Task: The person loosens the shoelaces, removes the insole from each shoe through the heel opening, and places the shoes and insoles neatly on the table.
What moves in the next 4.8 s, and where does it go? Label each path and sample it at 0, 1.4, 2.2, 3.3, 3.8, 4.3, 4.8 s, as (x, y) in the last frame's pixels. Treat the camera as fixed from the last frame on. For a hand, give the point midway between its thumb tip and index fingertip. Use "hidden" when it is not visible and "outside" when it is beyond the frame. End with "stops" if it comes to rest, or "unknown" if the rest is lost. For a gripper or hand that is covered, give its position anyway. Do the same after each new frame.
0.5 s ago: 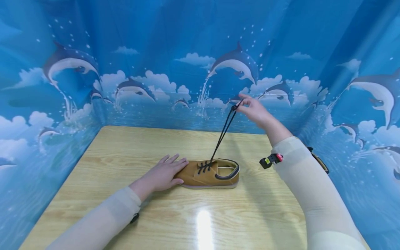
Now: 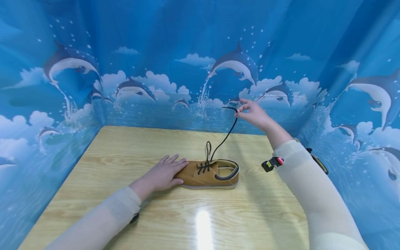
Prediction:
black shoelace: (216, 149) (209, 154) stops
right hand: (236, 116) (225, 147) (225, 146) (220, 161) (220, 163) (220, 164) (222, 167)

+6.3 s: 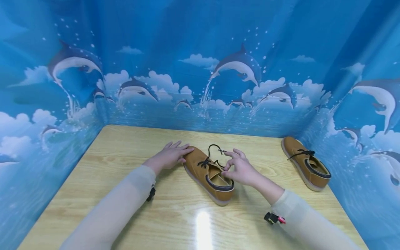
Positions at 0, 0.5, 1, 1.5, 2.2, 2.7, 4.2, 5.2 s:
right hand: (224, 175) (223, 176) (221, 179) (218, 180) (218, 176) (217, 176) (215, 171) (218, 168)

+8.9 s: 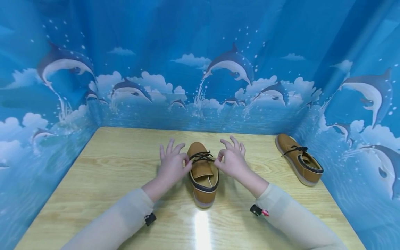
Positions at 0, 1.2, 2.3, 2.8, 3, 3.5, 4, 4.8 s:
left hand: (189, 166) (193, 168) (191, 158) (191, 143) (193, 143) (196, 142) (197, 145) (195, 150)

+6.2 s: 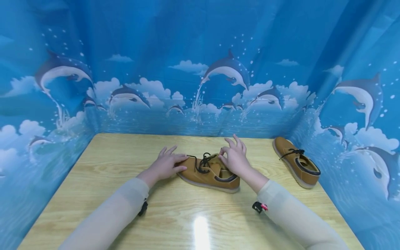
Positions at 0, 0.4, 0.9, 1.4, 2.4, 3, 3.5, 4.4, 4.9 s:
right hand: (219, 158) (219, 157) (225, 161) (225, 161) (223, 160) (224, 166) (222, 171) (220, 170) (221, 167)

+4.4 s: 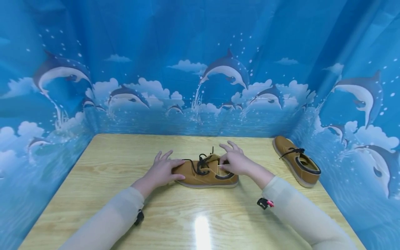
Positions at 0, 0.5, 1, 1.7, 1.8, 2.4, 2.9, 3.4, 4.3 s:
tan insole: (221, 170) (221, 168) (222, 168) (220, 169) (219, 169) (221, 166) (225, 165) (231, 165) (229, 167)
right hand: (220, 169) (220, 167) (222, 167) (219, 172) (218, 172) (220, 160) (226, 159) (238, 158) (229, 162)

